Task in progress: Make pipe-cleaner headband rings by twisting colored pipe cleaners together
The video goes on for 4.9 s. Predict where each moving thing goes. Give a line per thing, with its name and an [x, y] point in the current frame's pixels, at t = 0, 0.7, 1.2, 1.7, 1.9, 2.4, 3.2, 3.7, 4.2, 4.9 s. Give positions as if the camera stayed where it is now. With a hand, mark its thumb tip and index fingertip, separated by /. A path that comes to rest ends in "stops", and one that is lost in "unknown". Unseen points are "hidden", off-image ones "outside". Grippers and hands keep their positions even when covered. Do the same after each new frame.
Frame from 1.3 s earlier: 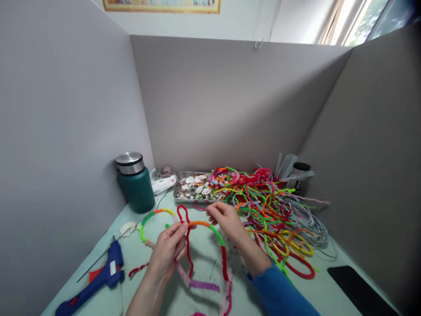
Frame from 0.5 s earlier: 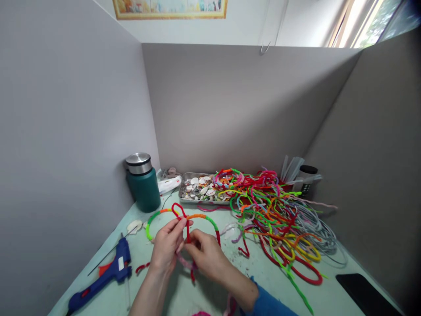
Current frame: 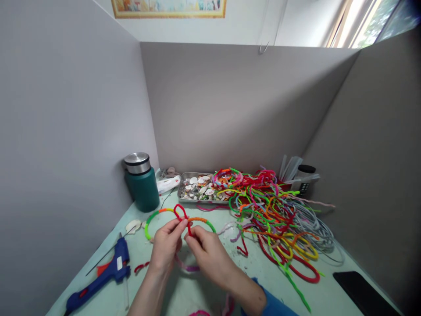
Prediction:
multicolored pipe-cleaner headband: [201, 220] [206, 237] [215, 242] [199, 220] [201, 222] [201, 229] [209, 230] [210, 231] [209, 233] [207, 236]
red pipe cleaner: [184, 218] [197, 225] [202, 231] [187, 217] [185, 216] [190, 222] [196, 224] [199, 221] [195, 222] [193, 225]
left hand: [188, 220]/[188, 225] [202, 231]/[202, 229] [206, 240]/[207, 234] [190, 220]/[189, 224] [191, 220]/[187, 227] [194, 225]/[193, 230] [195, 226]/[193, 237] [200, 228]/[196, 239] [199, 227]/[196, 235] [201, 231]/[199, 231]
right hand: [190, 236]/[189, 246] [207, 221]/[204, 225] [204, 231]/[207, 240] [201, 230]/[197, 232] [196, 242]/[194, 232] [202, 236]/[201, 244] [222, 228]/[220, 231] [210, 215]/[208, 218] [203, 221]/[202, 224] [202, 224]/[198, 224]

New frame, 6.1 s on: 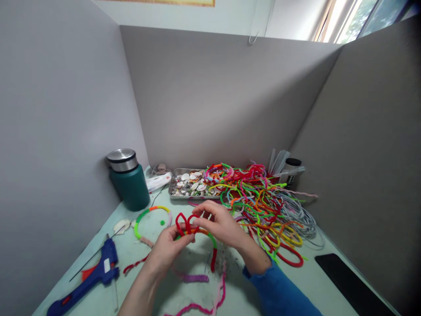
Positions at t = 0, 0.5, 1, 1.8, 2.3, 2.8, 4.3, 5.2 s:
multicolored pipe-cleaner headband: [202, 232] [202, 232] [203, 234] [206, 234] [205, 239] [204, 239] [208, 258] [210, 254]
red pipe cleaner: [187, 225] [188, 221] [189, 223] [185, 225] [186, 225] [186, 225] [192, 239] [193, 237]
left hand: [196, 234]/[195, 235] [193, 228]/[193, 235] [195, 233]/[197, 231] [194, 233]/[194, 227] [194, 232]/[193, 233] [194, 231]/[191, 237] [201, 253]/[203, 255] [202, 248]/[201, 250]
right hand: [195, 222]/[194, 219] [195, 223]/[200, 227] [193, 228]/[199, 230] [195, 237]/[195, 238] [199, 237]/[199, 237] [199, 230]/[199, 236] [206, 258]/[191, 233] [197, 247]/[202, 245]

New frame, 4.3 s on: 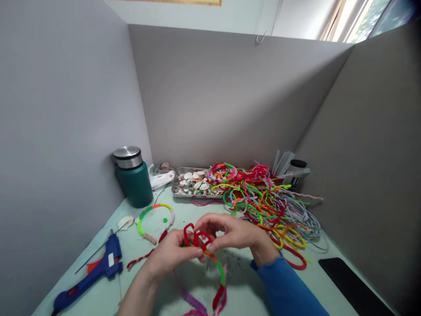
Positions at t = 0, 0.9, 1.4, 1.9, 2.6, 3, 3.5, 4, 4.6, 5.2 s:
multicolored pipe-cleaner headband: [212, 256] [213, 252] [208, 238] [210, 239] [209, 237] [209, 240] [209, 238] [210, 239] stops
red pipe cleaner: [196, 237] [197, 234] [195, 223] [194, 223] [193, 224] [195, 226] [193, 225] [194, 224] [198, 229] [197, 228]
left hand: [205, 251]/[207, 253] [205, 246]/[204, 248] [201, 228]/[201, 232] [203, 231]/[202, 240] [200, 226]/[197, 243] [203, 230]/[199, 243] [202, 228]/[198, 242] [201, 228]/[198, 242] [207, 239]/[206, 240] [207, 234]/[205, 242]
right hand: [210, 255]/[195, 230] [200, 245]/[205, 243] [199, 222]/[206, 227] [201, 221]/[207, 229] [199, 221]/[197, 222] [202, 222]/[201, 225] [203, 220]/[198, 223] [201, 221]/[204, 229] [200, 216]/[196, 213] [205, 221]/[208, 226]

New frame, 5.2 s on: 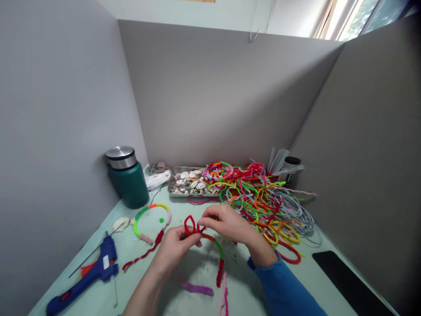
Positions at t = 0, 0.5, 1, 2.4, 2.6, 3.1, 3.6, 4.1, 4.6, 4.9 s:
multicolored pipe-cleaner headband: [209, 238] [209, 241] [209, 239] [204, 245] [204, 243] [209, 238] stops
red pipe cleaner: [193, 227] [193, 227] [198, 227] [193, 220] [195, 218] [199, 224] [202, 228] [201, 230] [197, 225] [196, 229]
left hand: [203, 233]/[201, 241] [201, 236]/[202, 236] [198, 227]/[203, 233] [196, 232]/[196, 233] [195, 231]/[198, 232] [198, 228]/[199, 233] [197, 228]/[197, 231] [200, 230]/[201, 235] [198, 225]/[198, 232] [194, 227]/[191, 236]
right hand: [201, 220]/[204, 225] [191, 223]/[194, 226] [198, 213]/[199, 217] [194, 222]/[193, 221] [197, 219]/[194, 217] [197, 222]/[194, 217] [204, 228]/[202, 225] [200, 226]/[200, 229] [199, 224]/[196, 220] [205, 226]/[200, 226]

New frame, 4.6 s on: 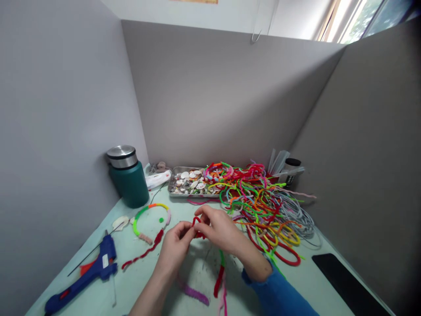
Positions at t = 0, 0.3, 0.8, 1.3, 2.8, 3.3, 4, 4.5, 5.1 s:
red pipe cleaner: [197, 225] [196, 229] [196, 231] [196, 234] [194, 229] [195, 227] [193, 232] [194, 236] [193, 224]
left hand: [198, 226]/[197, 232] [194, 227]/[191, 236] [194, 223]/[194, 237] [192, 224]/[188, 234] [198, 226]/[198, 232] [199, 228]/[193, 233] [193, 222]/[192, 229] stops
right hand: [199, 224]/[195, 220] [205, 226]/[199, 226] [198, 222]/[198, 228] [195, 227]/[197, 231] [202, 234]/[200, 231] [199, 220]/[205, 228] [196, 220]/[199, 231] [197, 226]/[202, 235] [199, 218]/[198, 217]

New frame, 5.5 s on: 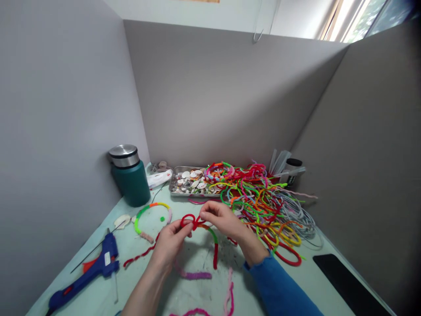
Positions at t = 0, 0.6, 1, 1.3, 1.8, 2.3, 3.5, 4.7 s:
multicolored pipe-cleaner headband: [205, 227] [206, 228] [206, 229] [205, 229] [206, 229] [207, 230] [210, 234] [195, 229]
red pipe cleaner: [192, 221] [192, 223] [191, 222] [190, 222] [189, 223] [190, 223] [192, 224] [181, 217]
left hand: [195, 222]/[194, 231] [200, 227]/[198, 229] [199, 226]/[197, 226] [197, 226]/[196, 223] [197, 225]/[198, 225] [197, 225]/[197, 227] [198, 225]/[197, 231] [189, 218]/[186, 218]
right hand: [200, 214]/[200, 217] [201, 217]/[201, 221] [200, 225]/[198, 222] [199, 229]/[201, 229] [200, 223]/[198, 234] [204, 225]/[198, 229] [204, 226]/[202, 225] [191, 223]/[190, 223]

